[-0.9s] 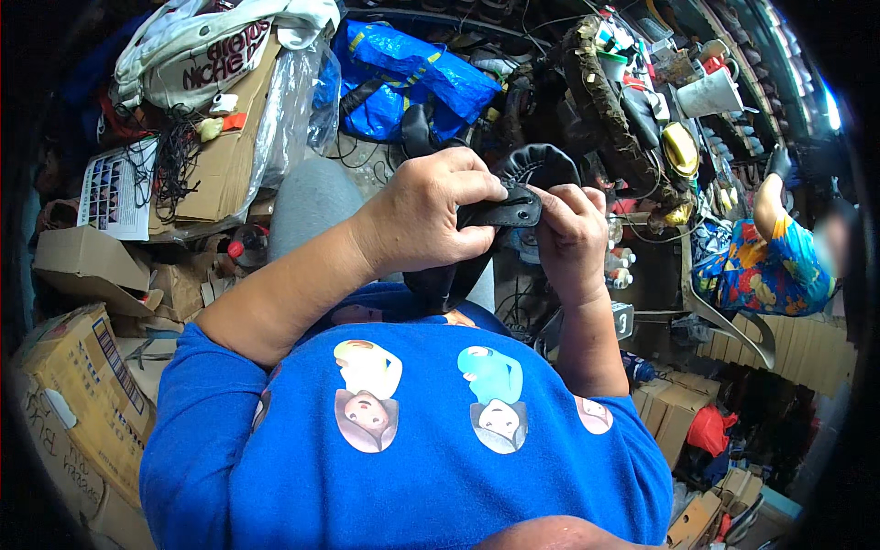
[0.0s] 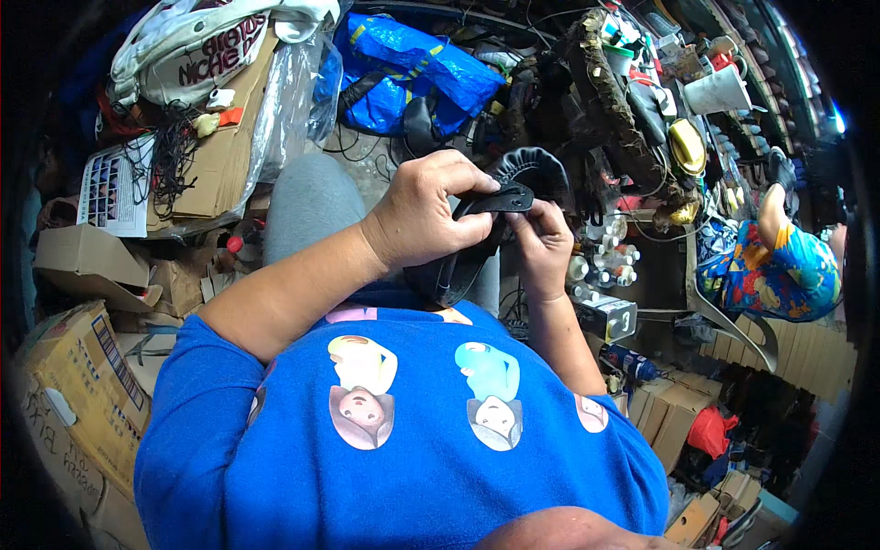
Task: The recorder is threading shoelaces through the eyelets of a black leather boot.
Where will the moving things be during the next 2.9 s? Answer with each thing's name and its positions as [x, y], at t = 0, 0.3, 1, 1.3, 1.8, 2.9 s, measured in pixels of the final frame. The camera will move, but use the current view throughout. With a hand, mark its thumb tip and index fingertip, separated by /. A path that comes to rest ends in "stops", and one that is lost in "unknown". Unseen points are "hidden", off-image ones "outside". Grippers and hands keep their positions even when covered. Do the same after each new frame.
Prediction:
black leather boot: [492, 220] [489, 217] [466, 177] [457, 174] [449, 180] [436, 184]
black shoelace: [513, 220] [503, 233] [525, 195] [494, 180] [485, 181] [513, 225]
left hand: [479, 214]/[491, 188] [482, 215]/[494, 189] [487, 165]/[499, 175] [482, 174]/[482, 167] [484, 177]/[466, 157] [444, 199]/[450, 194]
right hand: [507, 215]/[512, 204] [505, 204]/[506, 195] [540, 206]/[536, 194] [508, 195]/[501, 183] [493, 199]/[494, 193] [537, 253]/[538, 253]

